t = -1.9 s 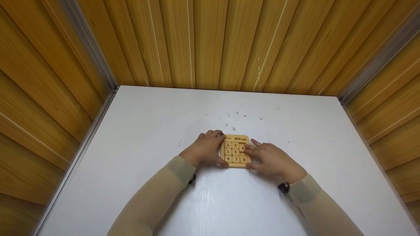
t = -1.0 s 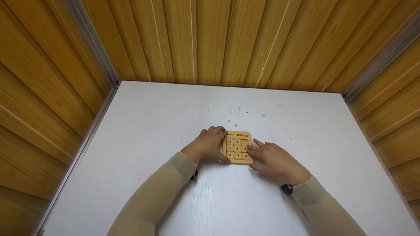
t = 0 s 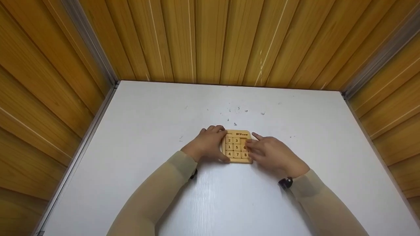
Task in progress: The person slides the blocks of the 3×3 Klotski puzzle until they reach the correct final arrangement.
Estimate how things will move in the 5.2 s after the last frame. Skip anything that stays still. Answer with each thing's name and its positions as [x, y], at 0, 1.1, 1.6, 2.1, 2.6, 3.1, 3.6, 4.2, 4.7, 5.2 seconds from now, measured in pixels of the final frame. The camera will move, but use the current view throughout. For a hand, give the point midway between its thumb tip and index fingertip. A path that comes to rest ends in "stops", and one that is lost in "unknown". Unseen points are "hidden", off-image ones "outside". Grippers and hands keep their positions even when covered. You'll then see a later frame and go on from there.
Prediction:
right hand: [250, 151] [243, 150] [245, 149] [248, 150] [251, 150] [250, 147] [245, 146] [237, 147] stops

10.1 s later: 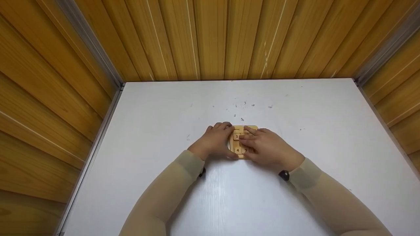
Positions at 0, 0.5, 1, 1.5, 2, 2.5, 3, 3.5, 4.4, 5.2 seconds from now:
right hand: [245, 150] [245, 159] [245, 162] [245, 161] [245, 159] [245, 156] [244, 154] [246, 154] [254, 160] [253, 162]

